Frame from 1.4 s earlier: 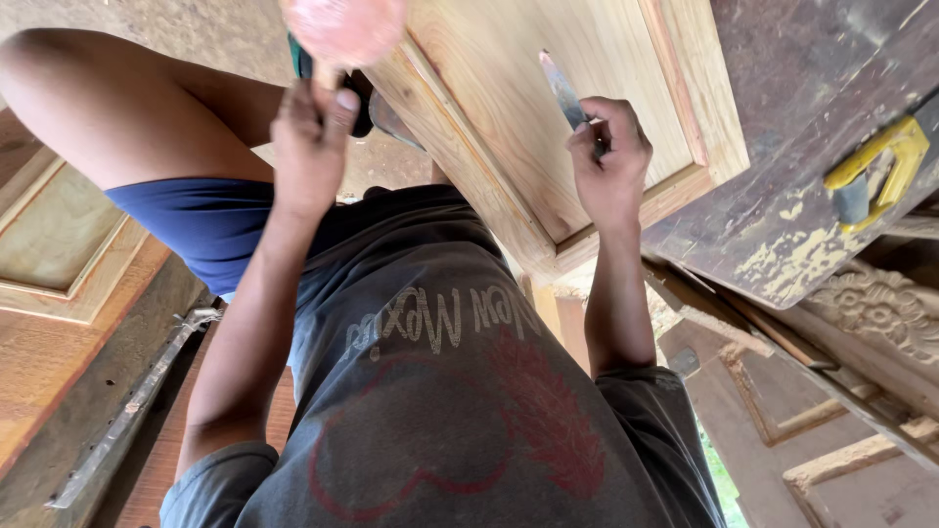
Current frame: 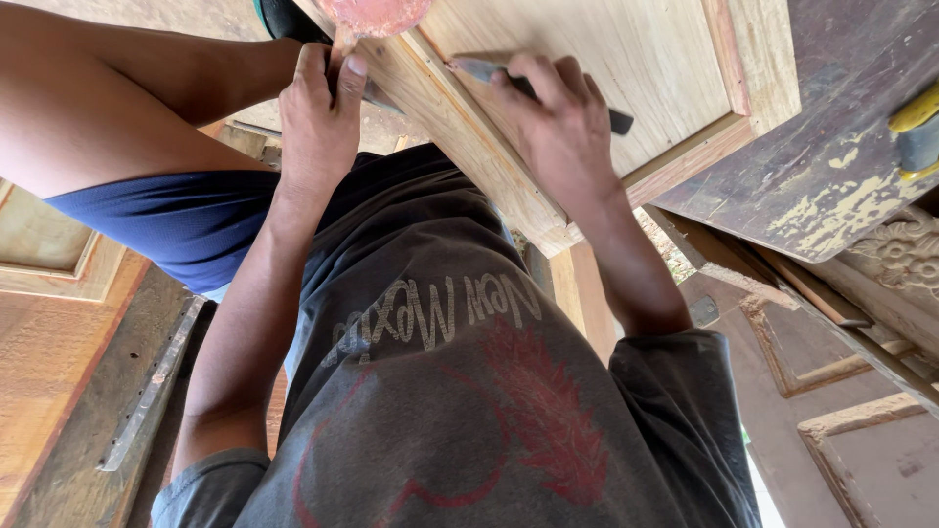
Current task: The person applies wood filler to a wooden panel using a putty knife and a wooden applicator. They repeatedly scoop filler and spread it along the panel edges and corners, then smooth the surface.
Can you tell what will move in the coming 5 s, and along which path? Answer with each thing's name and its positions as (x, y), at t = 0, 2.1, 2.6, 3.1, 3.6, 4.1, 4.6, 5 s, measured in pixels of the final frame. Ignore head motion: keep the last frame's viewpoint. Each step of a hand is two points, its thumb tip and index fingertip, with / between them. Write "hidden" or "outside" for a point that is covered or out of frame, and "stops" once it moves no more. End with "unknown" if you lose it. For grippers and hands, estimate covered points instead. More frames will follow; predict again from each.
pink filler scoop with handle: (370, 12) (353, 39) (306, 26) (305, 27) (381, 26) (388, 25) (385, 33) (387, 42)
metal putty knife: (516, 85) (508, 51) (528, 73) (553, 111) (573, 142) (540, 126) (532, 137) (539, 142)
left hand: (363, 59)/(341, 78) (365, 59)/(345, 79) (313, 64)/(313, 92) (311, 73)/(308, 102) (372, 75)/(356, 97) (384, 74)/(362, 93) (387, 77)/(364, 97) (393, 77)/(366, 95)
right hand: (511, 92)/(495, 81) (574, 81)/(519, 73) (550, 74)/(522, 88) unknown

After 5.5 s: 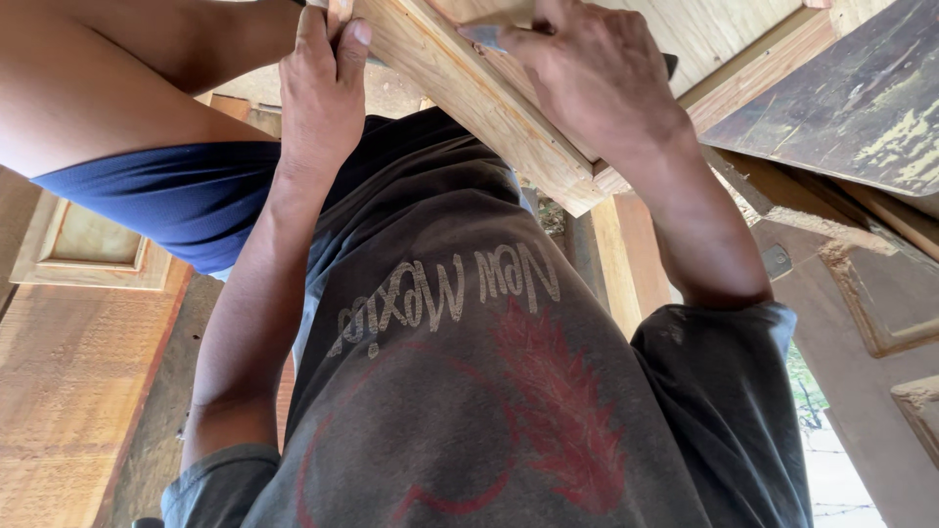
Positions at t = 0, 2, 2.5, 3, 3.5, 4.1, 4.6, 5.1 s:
pink filler scoop with handle: (339, 9) outside outside outside outside outside outside outside
metal putty knife: (506, 40) hidden hidden (511, 42) (587, 103) (613, 128) (632, 119) (744, 82)
left hand: (362, 22)/(345, 26) (361, 18)/(339, 37) (361, 18)/(339, 37) (359, 16)/(341, 35) (357, 13)/(342, 19) (354, 16)/(338, 36) (351, 15)/(334, 34) (368, 43)/(362, 41)

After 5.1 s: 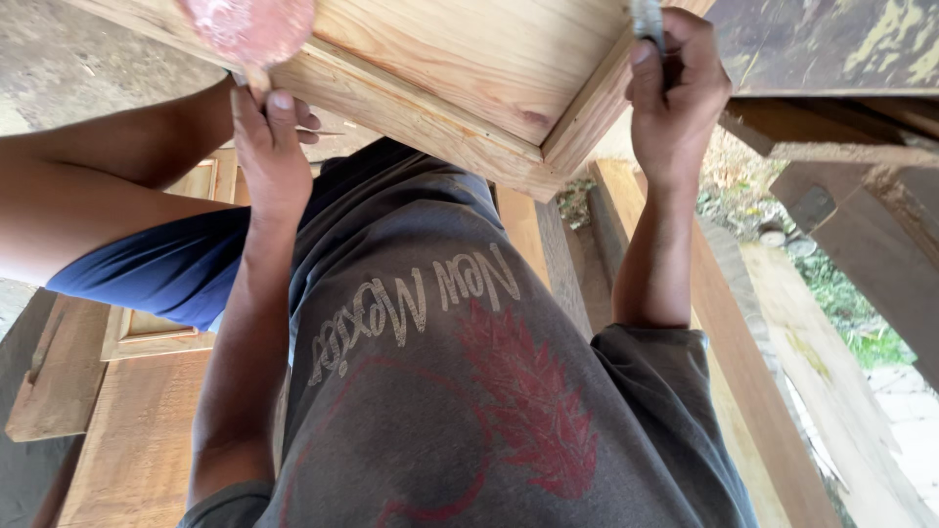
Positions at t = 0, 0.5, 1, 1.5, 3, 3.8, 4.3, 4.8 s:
pink filler scoop with handle: (246, 19) (308, 47) (300, 111) (321, 111) (258, 198) outside outside outside
metal putty knife: (647, 26) (715, 7) (751, 38) outside (570, 12) outside (527, 77) (465, 92)
light wooden door panel: (469, 44) (469, 44) (469, 44) outside (336, 71) outside outside outside
left hand: (281, 90)/(283, 89) (324, 133)/(316, 113) (343, 187)/(352, 162) (383, 173)/(388, 143) (311, 229)/(331, 216) (54, 121)/(79, 90) outside outside
right hand: (645, 40)/(652, 27) (691, 27)/(692, 31) (704, 57)/(731, 32) outside (557, 44)/(578, 30) (513, 44)/(532, 32) (480, 105)/(493, 91) (458, 122)/(466, 100)

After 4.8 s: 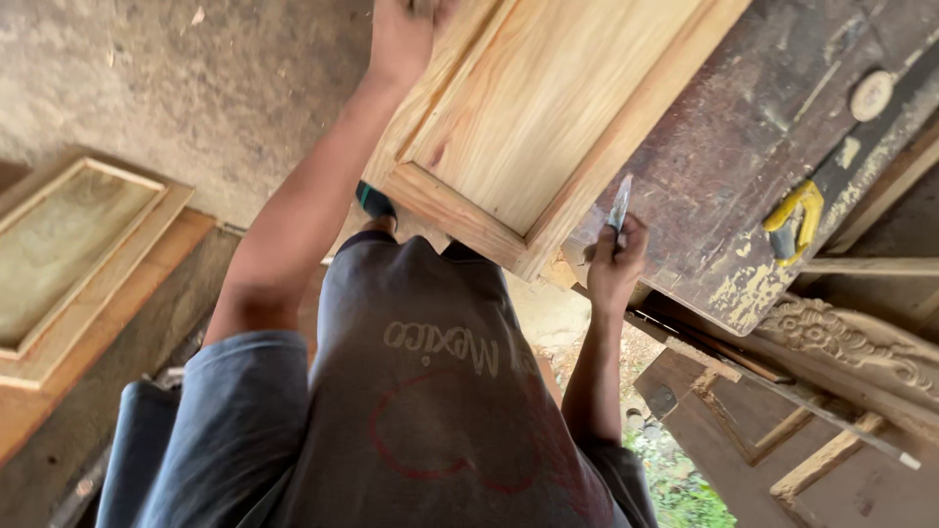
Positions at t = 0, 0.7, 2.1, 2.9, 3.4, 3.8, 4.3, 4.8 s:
pink filler scoop with handle: (390, 49) (320, 182) (371, 199) (332, 244) (332, 246) (329, 253) stops
metal putty knife: (619, 213) (478, 138) (435, 219) (464, 142) (461, 143) (458, 145) (452, 144) (481, 134)
left hand: outside (342, 234)/(357, 238) (377, 258)/(375, 257) (348, 290)/(353, 288) (344, 287)/(350, 285) (338, 290)/(346, 290) stops
right hand: (607, 226)/(613, 217) (486, 156)/(481, 133) (454, 215)/(433, 211) (463, 151)/(442, 149) (457, 151)/(440, 152) (456, 149)/(436, 151) (452, 151)/(436, 152) (473, 140)/(459, 139)

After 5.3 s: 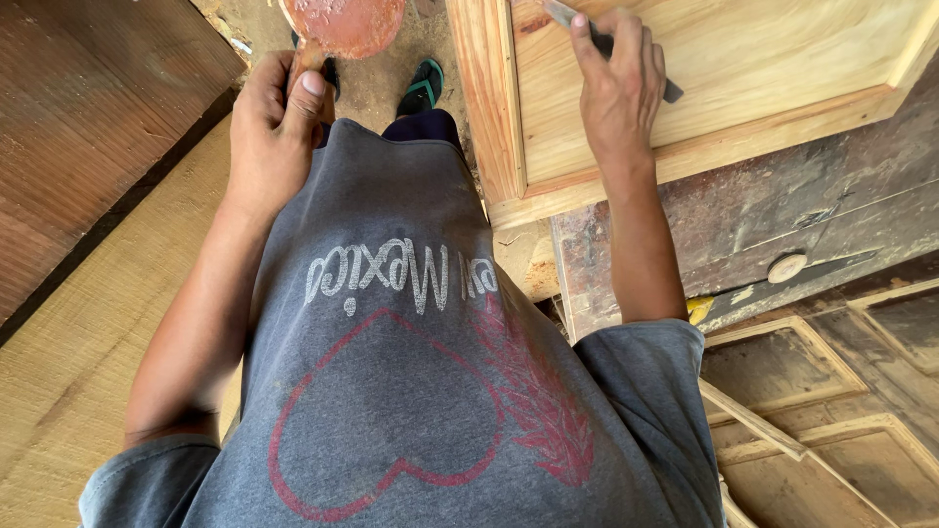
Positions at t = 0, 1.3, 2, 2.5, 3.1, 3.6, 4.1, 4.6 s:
pink filler scoop with handle: (343, 16) (331, 17) (320, 18) (320, 19) (323, 18) outside outside outside
metal putty knife: (602, 43) (584, 24) (583, 20) (586, 27) (586, 31) (656, 34) (549, 58) (530, 66)
left hand: (318, 72)/(321, 79) (306, 64)/(310, 76) (296, 63)/(298, 77) (292, 63)/(297, 80) (295, 60)/(301, 76) (274, 37)/(289, 40) outside outside
right hand: (593, 35)/(574, 8) (577, 34)/(560, 16) (575, 30)/(562, 15) (580, 34)/(563, 15) (583, 38)/(562, 19) (646, 44)/(624, 11) (555, 73)/(563, 48) (544, 73)/(549, 47)

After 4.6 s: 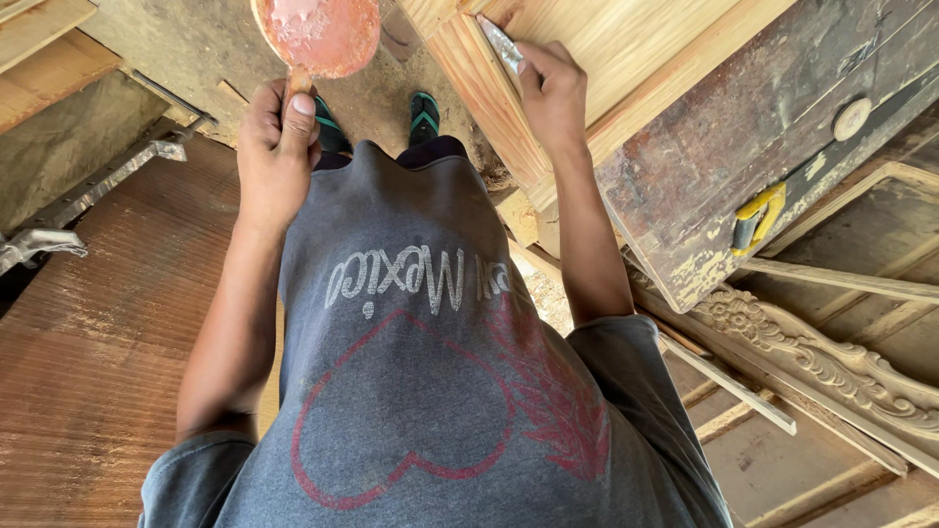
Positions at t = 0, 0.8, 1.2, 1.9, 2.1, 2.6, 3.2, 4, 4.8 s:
pink filler scoop with handle: (317, 25) (338, 68) (350, 76) (339, 81) (338, 83) (333, 82) (340, 76) (341, 64) (344, 32)
metal putty knife: (511, 59) outside outside outside (560, 8) (561, 6) outside (519, 50) (582, 9)
left hand: (304, 94)/(313, 95) (335, 122)/(339, 132) (347, 131)/(349, 135) (340, 137)/(342, 138) (337, 139)/(341, 144) (335, 133)/(339, 138) (337, 133)/(342, 136) (336, 121)/(341, 124) (335, 111)/(341, 112)
right hand: (525, 59)/(520, 36) (568, 11)/outside (575, 6)/outside outside (554, 22)/(526, 12) (556, 12)/(533, 1) outside (536, 58)/(534, 23) (584, 14)/outside

